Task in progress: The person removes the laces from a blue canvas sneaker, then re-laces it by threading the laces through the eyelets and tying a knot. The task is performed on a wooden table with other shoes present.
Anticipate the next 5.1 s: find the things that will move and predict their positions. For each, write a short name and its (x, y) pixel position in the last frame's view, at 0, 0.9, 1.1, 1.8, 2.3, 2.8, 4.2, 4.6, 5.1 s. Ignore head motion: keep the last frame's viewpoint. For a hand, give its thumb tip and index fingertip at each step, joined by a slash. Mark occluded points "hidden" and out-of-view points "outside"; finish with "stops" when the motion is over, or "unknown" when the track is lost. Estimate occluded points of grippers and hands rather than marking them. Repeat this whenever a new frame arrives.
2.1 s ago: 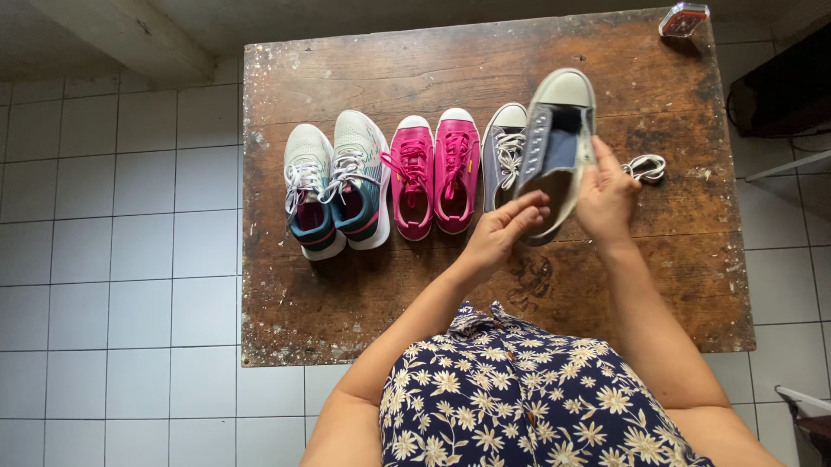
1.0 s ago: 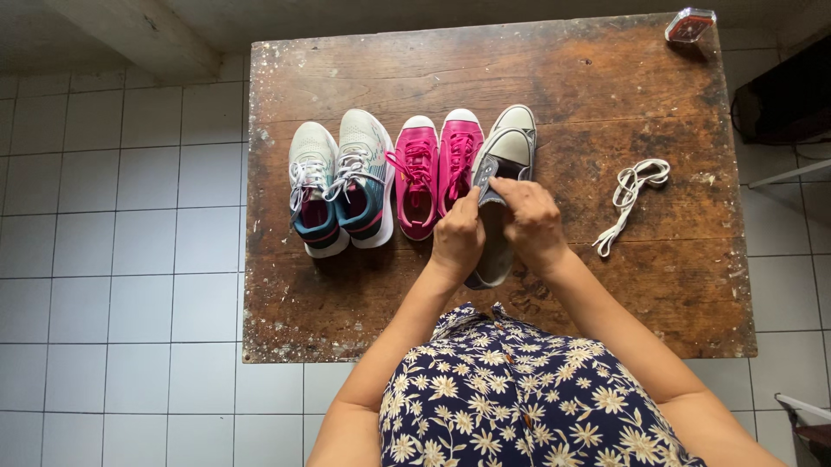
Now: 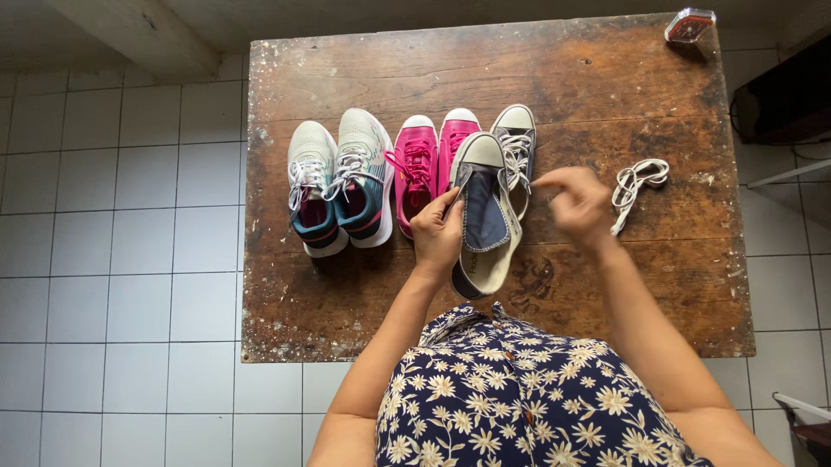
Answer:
unlaced blue canvas sneaker: (483, 214) (467, 216) (460, 214) (460, 210) (468, 214) (468, 214) (477, 210) (478, 210) (490, 221)
white shoelace: (631, 189) (546, 220) (572, 186) (574, 197) (575, 207) (574, 206) (565, 198) stops
left hand: (459, 200)/(456, 187) (443, 203)/(439, 190) (438, 202)/(433, 188) (437, 200)/(432, 186) (446, 204)/(442, 189) (445, 204)/(443, 189) (469, 225)/(474, 199) (472, 227)/(477, 200) (478, 236)/(487, 207)
right hand: (566, 200)/(548, 189) (570, 181)/(567, 166) (646, 132)/(644, 128) (589, 221)/(589, 210) (516, 268)/(511, 260) (516, 252)/(517, 250) (492, 191)/(487, 193) (491, 192)/(489, 187) (490, 192)/(492, 185)

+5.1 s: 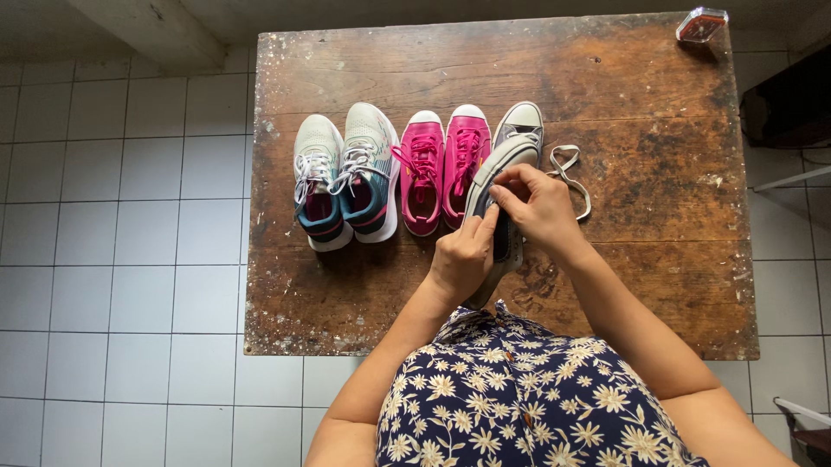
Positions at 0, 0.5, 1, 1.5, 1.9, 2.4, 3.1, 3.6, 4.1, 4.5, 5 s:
unlaced blue canvas sneaker: (497, 218) (495, 218) (459, 210) (447, 209) (450, 205) (458, 208) (463, 210) (477, 212) stops
white shoelace: (579, 192) (578, 189) (577, 196) (576, 193) (551, 209) (562, 210) (563, 206) (573, 194) stops
left hand: (485, 233)/(494, 204) (480, 226)/(487, 202) (440, 208)/(443, 190) (429, 208)/(430, 190) (432, 205)/(433, 187) (440, 207)/(441, 189) (445, 208)/(447, 190) (460, 219)/(467, 195) (470, 228)/(478, 199) stops
right hand: (497, 190)/(499, 182) (500, 183)/(498, 179) (501, 251)/(493, 240) (485, 247)/(487, 243) (560, 215)/(557, 222) (582, 219)/(580, 215) (545, 251)/(542, 250) (504, 198)/(500, 190) (490, 195)/(488, 188) stops

